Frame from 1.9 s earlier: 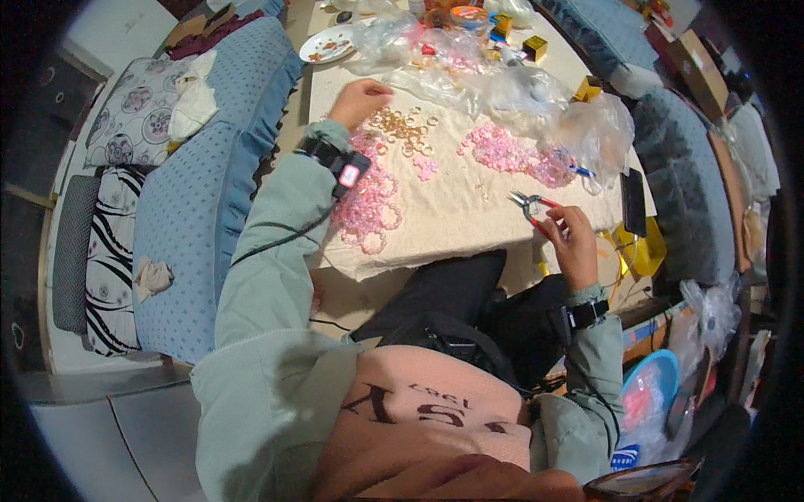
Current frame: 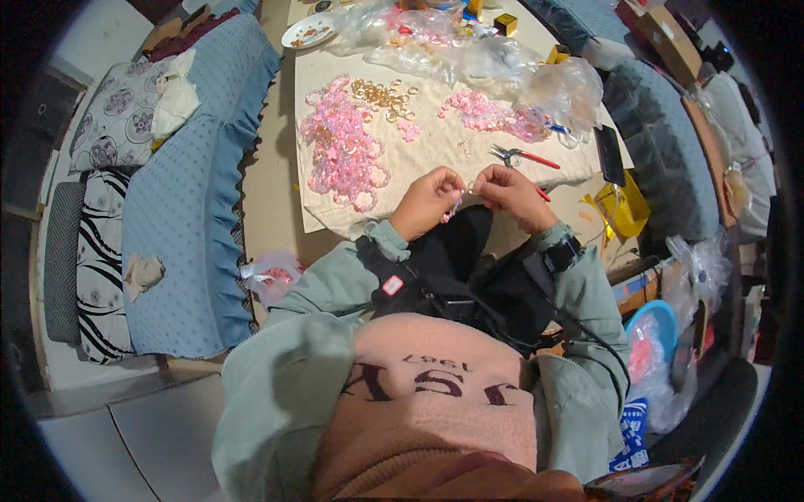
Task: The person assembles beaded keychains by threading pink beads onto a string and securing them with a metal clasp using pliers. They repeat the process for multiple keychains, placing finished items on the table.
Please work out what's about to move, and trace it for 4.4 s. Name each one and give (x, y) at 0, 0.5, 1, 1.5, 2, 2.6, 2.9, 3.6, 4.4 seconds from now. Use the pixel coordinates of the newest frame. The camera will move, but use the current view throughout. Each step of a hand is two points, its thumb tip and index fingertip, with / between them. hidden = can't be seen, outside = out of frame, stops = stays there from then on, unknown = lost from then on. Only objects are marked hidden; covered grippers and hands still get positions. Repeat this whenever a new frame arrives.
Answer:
pink bead loop keychain with gold ring: (451, 206) (438, 184) (432, 170) (446, 163) (468, 163) (462, 169) (481, 153) (487, 161) (494, 170)
left hand: (463, 191)/(465, 186) (443, 163)/(449, 169) (433, 147)/(442, 152) (443, 141)/(453, 141) (459, 134)/(466, 136) (484, 130)/(484, 124) (483, 124)/(482, 120) (487, 124)/(487, 119) (501, 150)/(498, 135)
right hand: (474, 181)/(475, 183) (474, 152)/(477, 148) (471, 156)/(475, 156) (469, 145)/(471, 141) (478, 141)/(481, 136) (492, 130)/(498, 125) (500, 124)/(506, 119) (507, 129)/(519, 114) (505, 145)/(516, 135)

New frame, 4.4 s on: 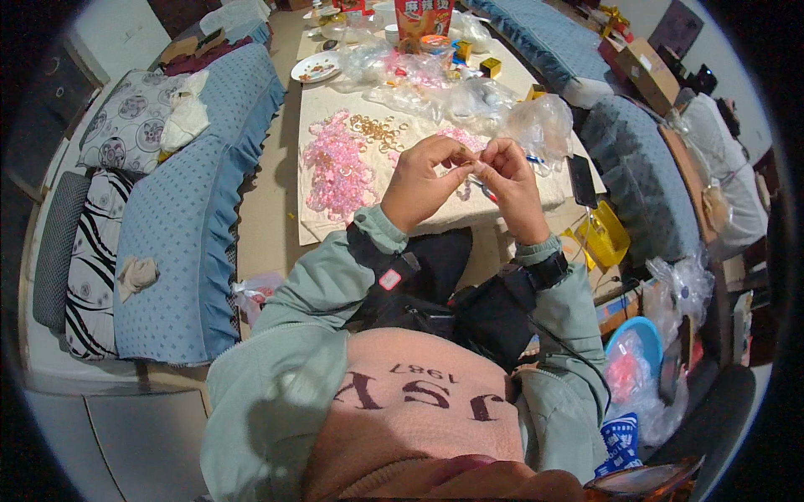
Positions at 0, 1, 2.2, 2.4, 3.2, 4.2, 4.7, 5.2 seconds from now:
pink bead loop keychain with gold ring: (467, 186) (451, 196) (452, 205) (448, 201) (448, 200) (436, 211) (417, 208) (380, 194)
left hand: (473, 169)/(471, 156) (460, 181)/(458, 177) (456, 178)/(453, 172) (444, 177)/(442, 170) (447, 185)/(444, 178) (449, 193)/(448, 191) (431, 197)/(430, 197) (395, 185)/(396, 186)
right hand: (477, 164)/(487, 156) (468, 175)/(471, 171) (465, 170)/(465, 166) (458, 174)/(458, 168) (454, 181)/(455, 184) (454, 188)/(459, 190) (445, 198)/(446, 200) (403, 173)/(398, 165)

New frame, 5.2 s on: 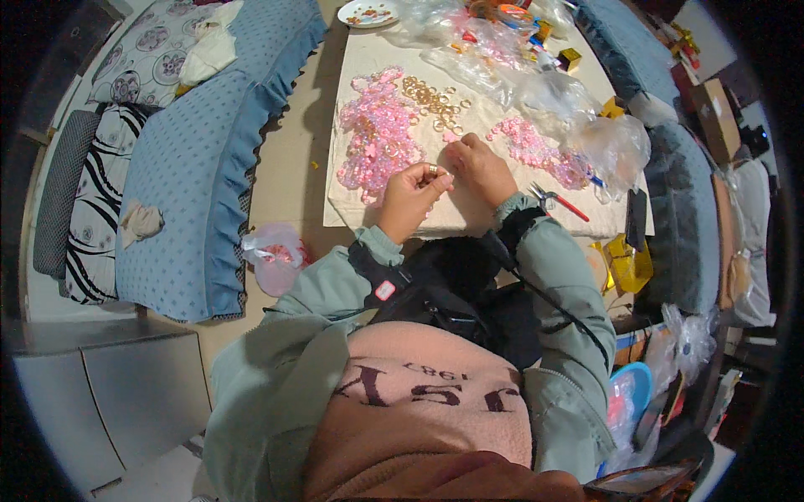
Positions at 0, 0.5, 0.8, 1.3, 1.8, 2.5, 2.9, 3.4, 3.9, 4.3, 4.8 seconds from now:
pink bead loop keychain with gold ring: (427, 183) hidden hidden hidden (453, 217) (458, 227) (466, 238) (475, 250) (473, 250) (476, 245) (472, 235)
small pink flower charm: hidden (478, 176) (484, 190) (494, 202) (495, 205) (485, 208) hidden hidden hidden hidden hidden
left hand: (447, 177)/(447, 177) (451, 176)/(451, 176) (463, 187)/(460, 184) (478, 202)/(472, 195) (479, 207)/(474, 203) (479, 206)/(471, 200) (486, 217)/(481, 212) (489, 224)/(493, 233) (493, 228)/(495, 231) (496, 230)/(497, 236) (486, 215)/(485, 221)
right hand: (457, 161)/(452, 150) (483, 175)/(480, 173) (492, 190)/(485, 187) (502, 201)/(495, 196) (505, 204)/(498, 200) (501, 207)/(503, 201) (498, 221)/(503, 215) (500, 234)/(503, 227) (507, 235)/(513, 227) (507, 234)/(513, 226) (544, 231)/(569, 199)

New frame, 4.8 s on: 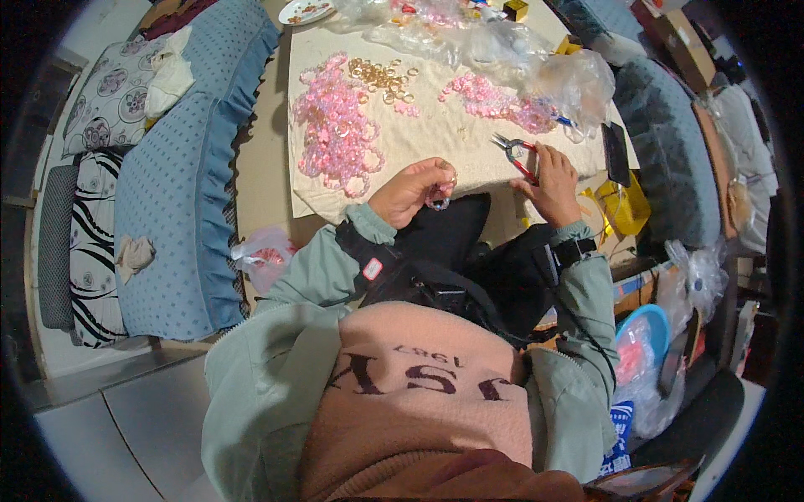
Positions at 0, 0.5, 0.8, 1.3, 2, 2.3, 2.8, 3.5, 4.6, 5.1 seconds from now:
red-handled pliers: (516, 151) (502, 165) (482, 175) (482, 182) (482, 186) (484, 181) (489, 174) (512, 151) (560, 187) (560, 187)
pink bead loop keychain with gold ring: (438, 197) (440, 182) (439, 184) (440, 188) (442, 191) (442, 187) (432, 166) (447, 133) (439, 149) (456, 144)
left hand: (448, 174)/(449, 180) (447, 163)/(450, 166) (444, 164)/(450, 164) (445, 172)/(453, 168) (446, 173)/(455, 167) (448, 165)/(459, 164) (445, 148)/(448, 148) (430, 107)/(434, 106) (442, 106)/(448, 106) (453, 111)/(455, 115)
right hand: (519, 182)/(539, 144) (509, 190)/(519, 149) (494, 198)/(498, 153) (497, 208)/(491, 159) (496, 209)/(494, 167) (506, 207)/(502, 165) (508, 199)/(508, 152) (511, 158)/(520, 130) (469, 125)/(464, 114) (466, 125)/(474, 118)

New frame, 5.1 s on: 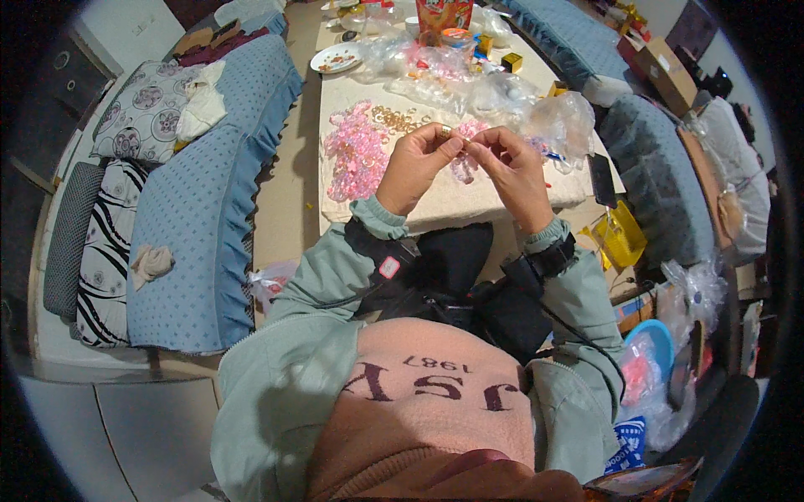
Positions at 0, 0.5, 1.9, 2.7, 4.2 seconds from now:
pink bead loop keychain with gold ring: (462, 167) (461, 165) (470, 176) (476, 183) (482, 169)
left hand: (460, 140)/(462, 144) (457, 135)/(461, 141) (461, 155)/(474, 179) (480, 162)/(488, 168) (492, 188)/(489, 149)
right hand: (470, 151)/(476, 147) (481, 152)/(481, 141) (491, 149)/(494, 147) (488, 153)/(493, 153) (496, 146)/(495, 149)

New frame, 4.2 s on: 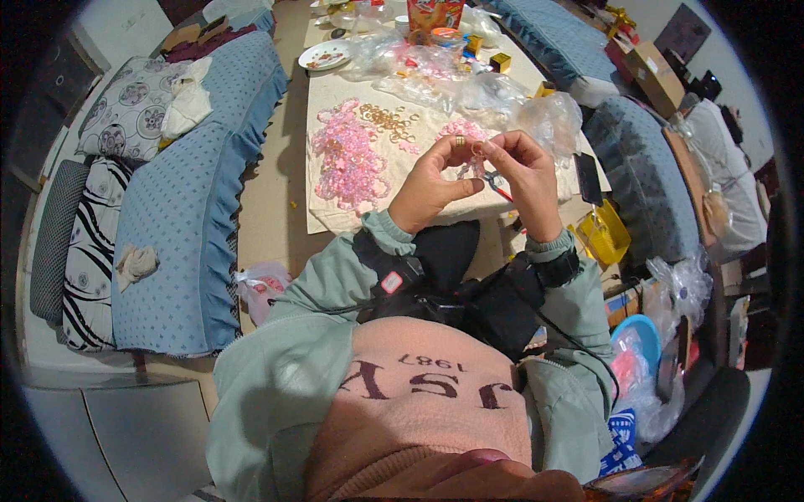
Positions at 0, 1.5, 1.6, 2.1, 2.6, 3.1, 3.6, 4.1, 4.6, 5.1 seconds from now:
pink bead loop keychain with gold ring: (474, 167) (472, 167) (474, 166) (472, 168) (476, 171) (473, 180) (484, 172) (478, 180) (439, 214) (475, 179)
left hand: (483, 186)/(480, 147) (474, 185)/(480, 151) (473, 186)/(479, 151) (479, 184)/(483, 155) (464, 156)/(475, 170) (466, 163)/(465, 192) (475, 170)/(483, 175) (472, 175)/(478, 188) (471, 180)/(476, 197) (478, 191)/(481, 174)
right hand: (488, 145)/(487, 147) (492, 143)/(489, 146) (491, 144)/(488, 146) (494, 142)/(490, 146) (489, 149)/(490, 145) (486, 162)/(489, 155) (490, 161)/(492, 155) (489, 168)/(487, 164) (494, 177)/(490, 173) (499, 162)/(496, 154)

